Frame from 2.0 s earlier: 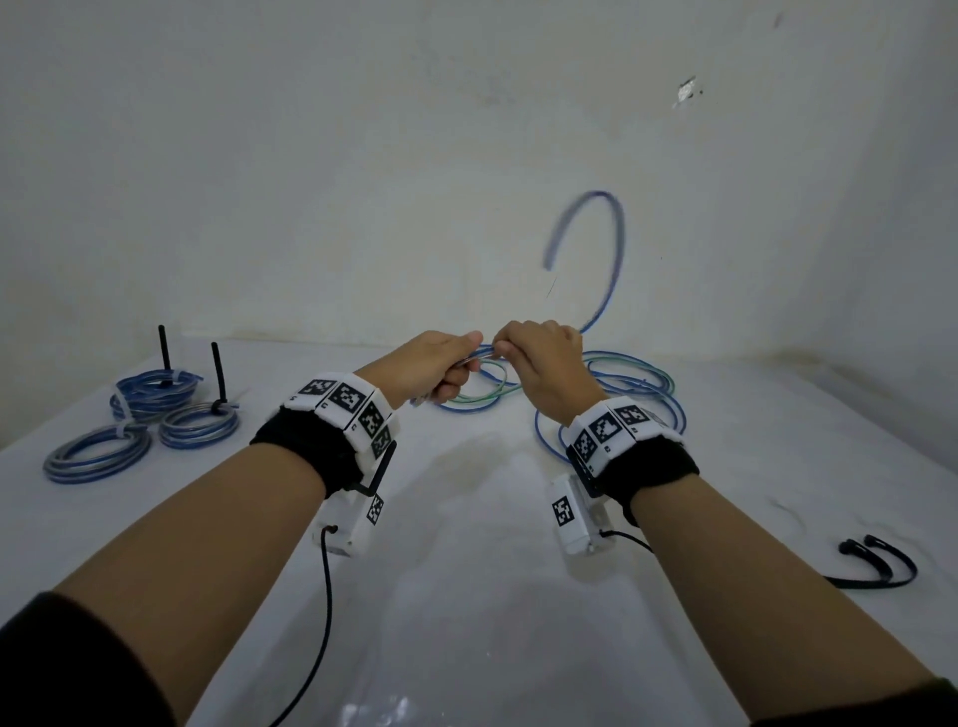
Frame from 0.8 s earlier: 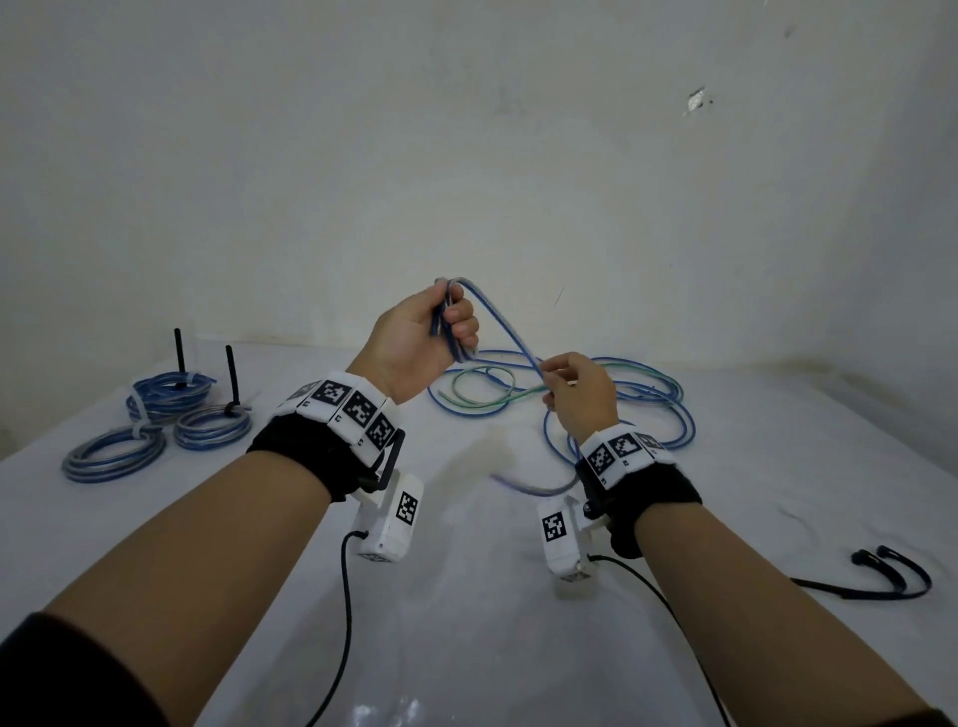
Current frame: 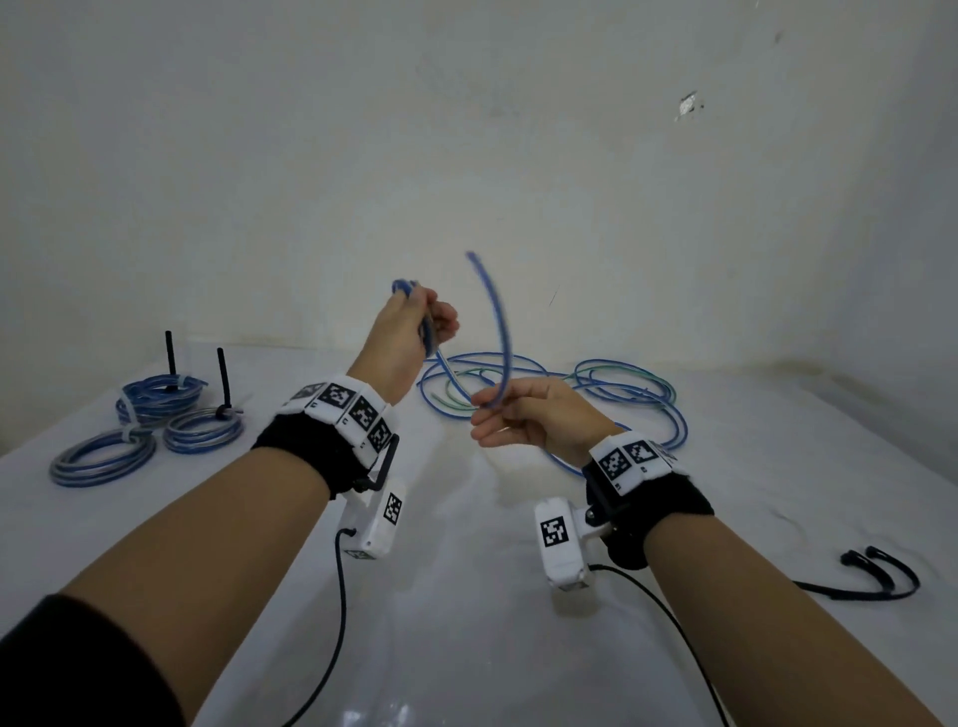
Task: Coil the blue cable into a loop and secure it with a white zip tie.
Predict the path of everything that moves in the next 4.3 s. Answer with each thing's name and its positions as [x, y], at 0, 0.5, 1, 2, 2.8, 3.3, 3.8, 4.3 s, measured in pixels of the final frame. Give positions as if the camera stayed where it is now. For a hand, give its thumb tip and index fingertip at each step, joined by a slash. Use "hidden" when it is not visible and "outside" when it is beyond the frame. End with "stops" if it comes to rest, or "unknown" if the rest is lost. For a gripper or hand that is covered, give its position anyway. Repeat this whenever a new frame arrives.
blue-grey cable: [434, 337] [487, 358] [482, 379] [481, 367] [461, 338] [464, 349] [474, 348] [493, 408]
left hand: [420, 286]/[433, 299] [476, 331]/[489, 361] [477, 326]/[477, 364] [461, 306]/[477, 343] [432, 302]/[461, 319] [455, 324]/[488, 334] [466, 333]/[481, 350] [480, 344]/[474, 358]
right hand: [499, 413]/[477, 405] [492, 345]/[501, 350] [513, 363]/[504, 337] [534, 368]/[533, 363] [474, 380]/[473, 379] [471, 374]/[474, 384] [497, 359]/[513, 346] [500, 360]/[495, 359]

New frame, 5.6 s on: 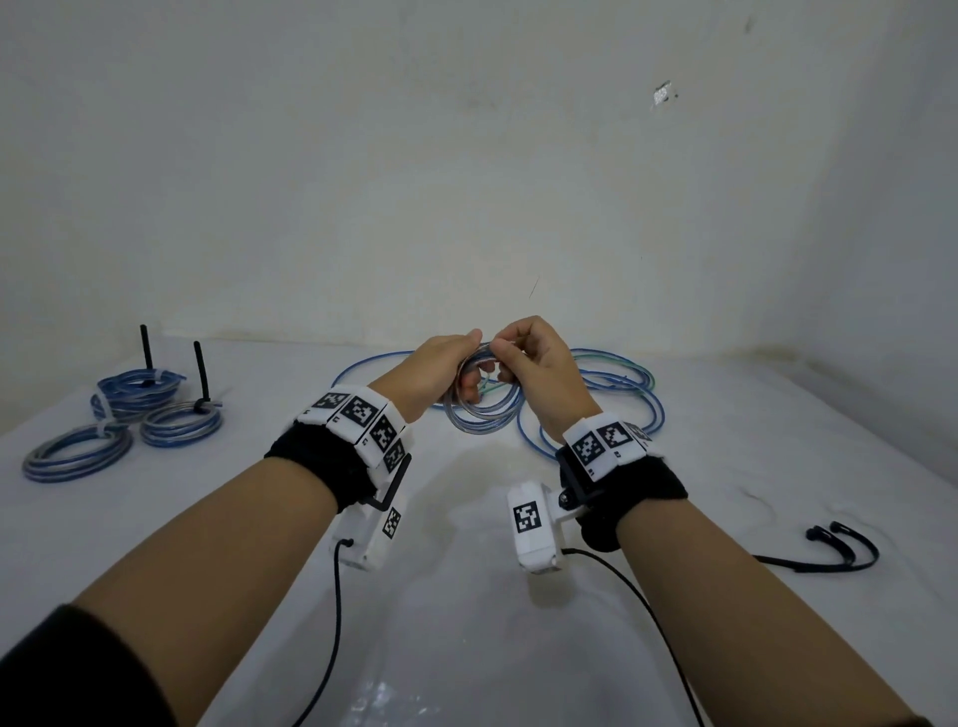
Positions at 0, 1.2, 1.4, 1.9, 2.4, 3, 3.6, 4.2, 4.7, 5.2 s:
blue-grey cable: [484, 393] [481, 352] [480, 346] [477, 370] [574, 369] [746, 426] [714, 414] [565, 356] [445, 355] [407, 367]
white zip tie: hidden hidden hidden hidden hidden hidden [760, 502] [636, 311] [482, 326] [438, 301]
left hand: [478, 329]/[486, 365] [460, 317]/[480, 345] [455, 318]/[474, 345] [458, 316]/[459, 336] [559, 320]/[573, 352] [740, 373]/[752, 407] [704, 367]/[715, 394] [543, 316]/[562, 340] [421, 315]/[440, 339] [387, 323]/[404, 346]
right hand: [496, 346]/[501, 344] [491, 361]/[486, 361] [496, 349]/[483, 351] [495, 325]/[484, 311] [604, 323]/[593, 324] [815, 489]/[814, 491] [764, 473]/[775, 484] [621, 361]/[601, 345] [470, 351]/[473, 346] [419, 335]/[416, 338]

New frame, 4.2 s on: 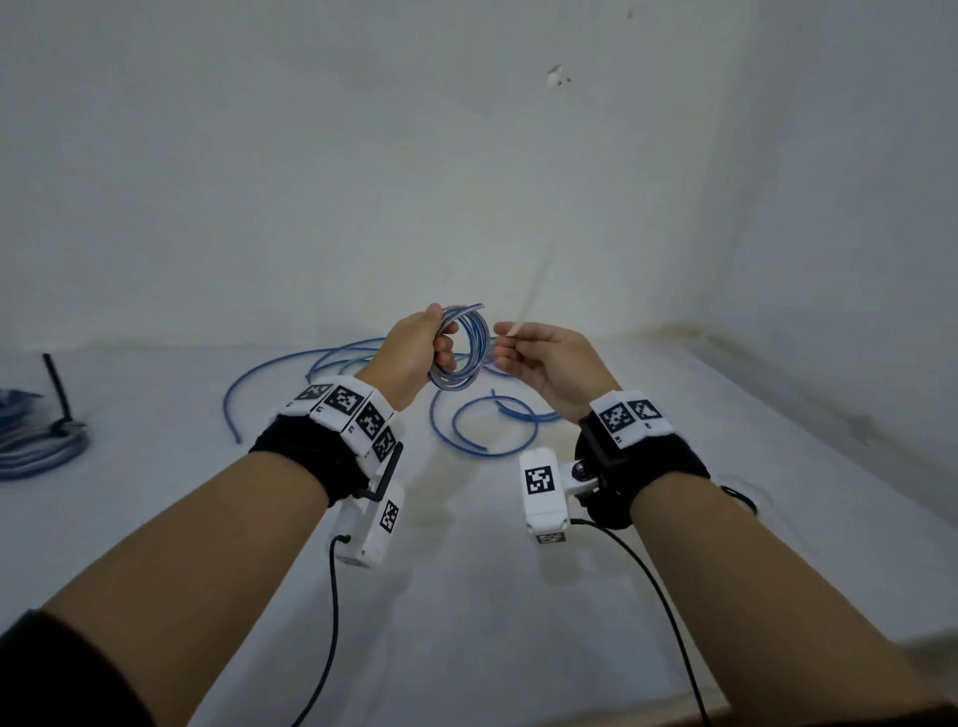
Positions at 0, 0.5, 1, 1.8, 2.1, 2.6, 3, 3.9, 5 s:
blue-grey cable: [460, 346] [330, 352] [289, 367] [278, 387] [272, 384] [279, 379] [275, 379] [286, 389] [305, 398]
white zip tie: [527, 297] [364, 320] [313, 295] [298, 296] [309, 310] [316, 323] [287, 324] [292, 323] [311, 347]
left hand: [436, 306]/[454, 330] [302, 310]/[321, 336] [263, 322]/[281, 345] [265, 333]/[287, 365] [256, 341]/[271, 367] [258, 331]/[265, 352] [265, 321]/[277, 340] [286, 324]/[295, 325] [287, 348]/[302, 348]
right hand: [515, 348]/[496, 333] [355, 346]/[354, 342] [295, 333]/[291, 336] [290, 332]/[276, 324] [301, 355]/[288, 346] [290, 342]/[288, 347] [298, 313]/[298, 335] [307, 328]/[302, 341] [321, 349]/[315, 357]

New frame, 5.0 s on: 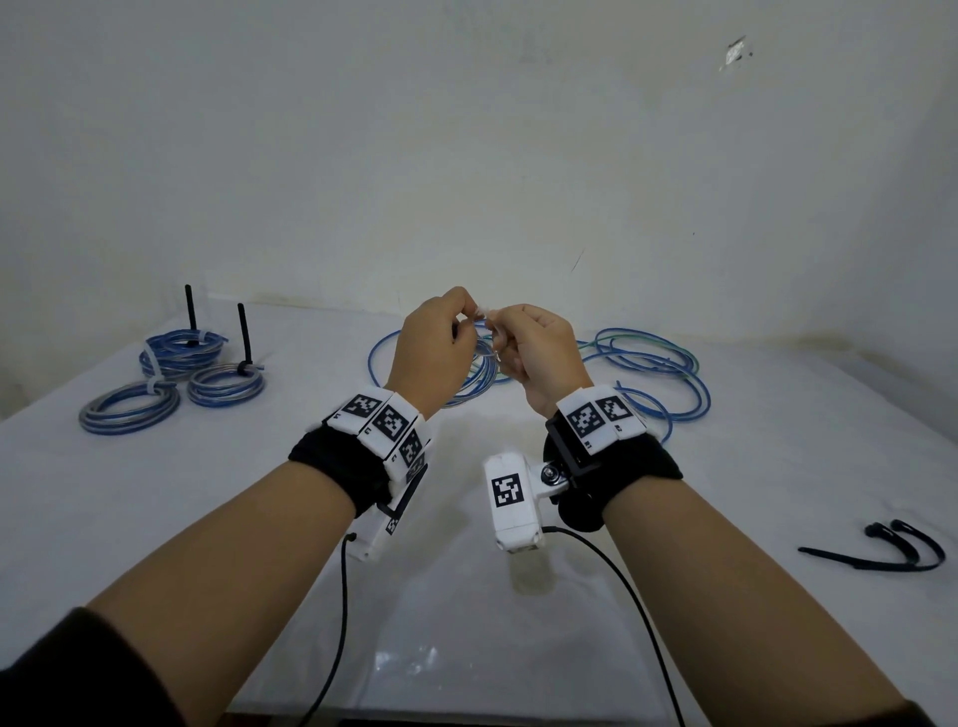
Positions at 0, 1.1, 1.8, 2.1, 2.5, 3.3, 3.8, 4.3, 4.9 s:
blue-grey cable: [473, 367] [481, 390] [495, 394] [485, 385] [491, 383] [488, 388] [482, 384] [483, 390] [445, 348]
white zip tie: [484, 319] [498, 342] [515, 351] [507, 347] [512, 341] [512, 337] [503, 339] [503, 345] [451, 302]
left hand: [460, 318]/[472, 319] [486, 332]/[488, 347] [504, 333]/[504, 349] [494, 327]/[500, 339] [489, 325]/[511, 332] [507, 335]/[509, 331] [497, 338]/[500, 330] [494, 345]/[499, 329] [433, 304]/[430, 297]
right hand: [494, 322]/[492, 329] [506, 312]/[501, 318] [527, 325]/[517, 345] [512, 320]/[512, 332] [516, 312]/[525, 319] [515, 306]/[519, 317] [500, 322]/[498, 332] [500, 327]/[502, 332] [471, 310]/[462, 325]

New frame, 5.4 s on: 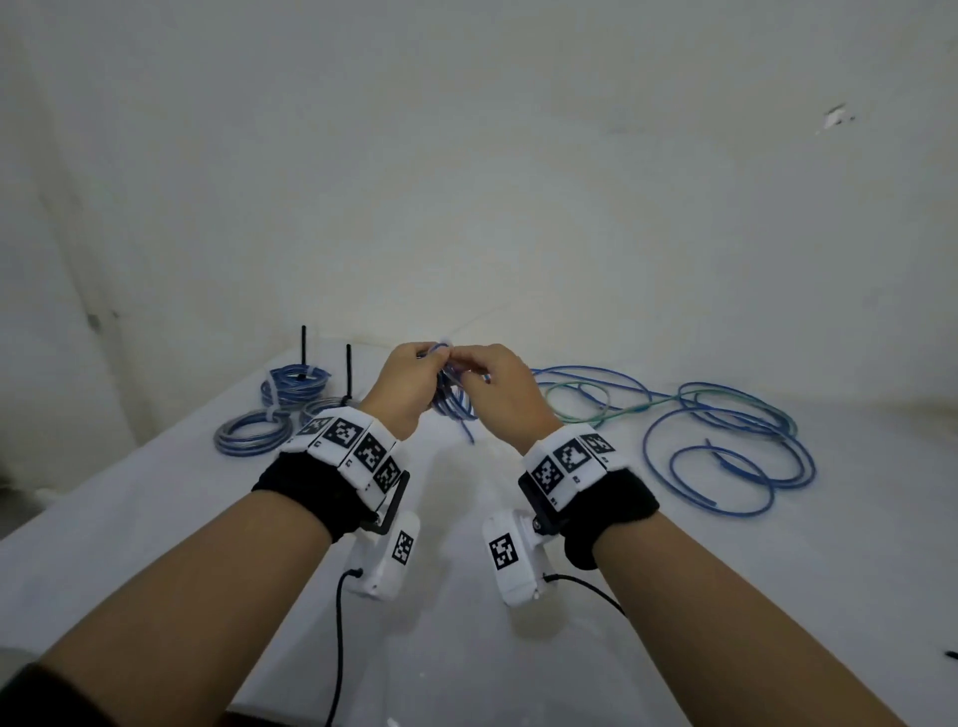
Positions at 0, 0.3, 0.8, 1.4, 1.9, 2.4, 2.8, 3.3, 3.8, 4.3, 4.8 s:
blue-grey cable: [451, 388] [361, 383] [223, 437] [194, 471] stops
white zip tie: [448, 339] [353, 338] [228, 411] [218, 441] stops
blue cable: [726, 462] [726, 462] [726, 462] [726, 462] [726, 462] [726, 462] [634, 416] [578, 393] [569, 396] [555, 394] [578, 342]
left hand: [443, 348]/[461, 359] [329, 354]/[351, 354] [197, 435]/[206, 425] [156, 420]/[164, 419] [405, 365]/[408, 366] [560, 404]/[555, 411] [646, 408]/[641, 415] [616, 363]/[624, 385] [604, 391]/[614, 416] [600, 369]/[617, 396] [565, 422]/[582, 434]
right hand: [465, 372]/[437, 365] [382, 360]/[379, 394] [223, 432]/[232, 433] [216, 449]/[231, 452] [470, 406]/[480, 417] [655, 452]/[659, 451] [631, 385]/[634, 389] [612, 351]/[615, 365] [617, 346]/[617, 356] [603, 368]/[598, 347] [641, 320]/[635, 327]

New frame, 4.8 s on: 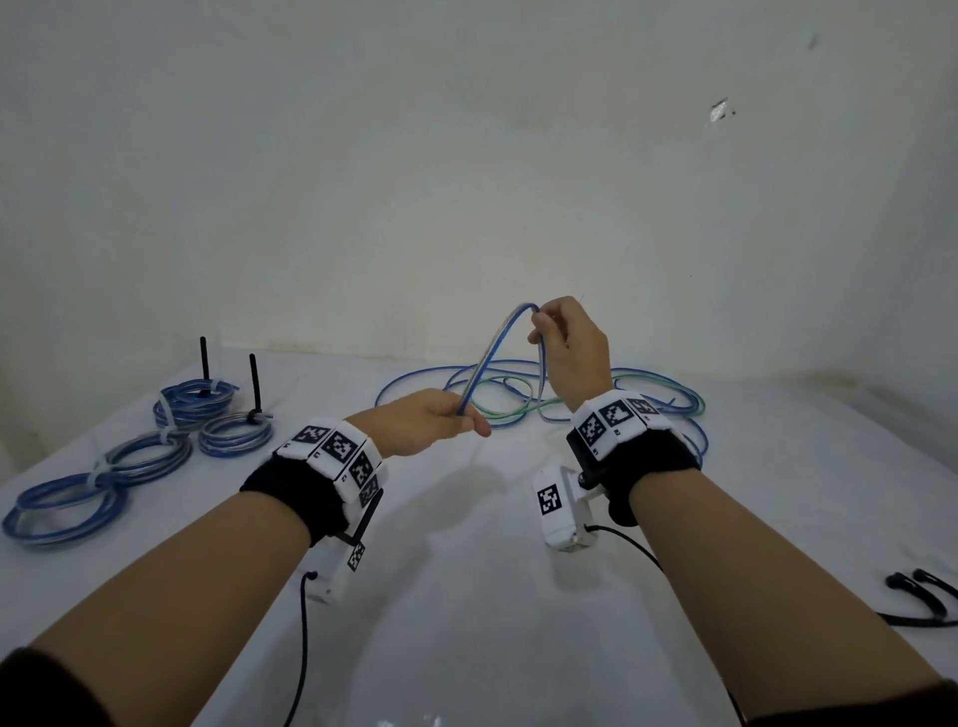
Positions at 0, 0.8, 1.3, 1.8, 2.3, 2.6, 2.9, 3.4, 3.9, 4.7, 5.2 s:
blue cable: [501, 337] [488, 314] [449, 322] [464, 382] [501, 394] [505, 371] [492, 327] [481, 333] [474, 373] [490, 392] [499, 422]
left hand: [472, 421]/[490, 432] [473, 306]/[487, 328] [447, 297]/[467, 291] [458, 355]/[465, 366] [482, 359]/[488, 385] [478, 330]/[489, 348] [437, 295]/[455, 305] [458, 289]/[476, 290] [483, 368]/[481, 383] [467, 384]/[469, 420] [494, 384]/[497, 417]
right hand: [542, 314]/[537, 321] [518, 359]/[504, 364] [493, 407]/[467, 395] [483, 400]/[475, 387] [531, 341]/[523, 336] [548, 340]/[539, 347] [552, 392]/[548, 385] [525, 402]/[510, 378] [496, 405]/[508, 393] [536, 361]/[522, 355] [550, 382]/[551, 390]

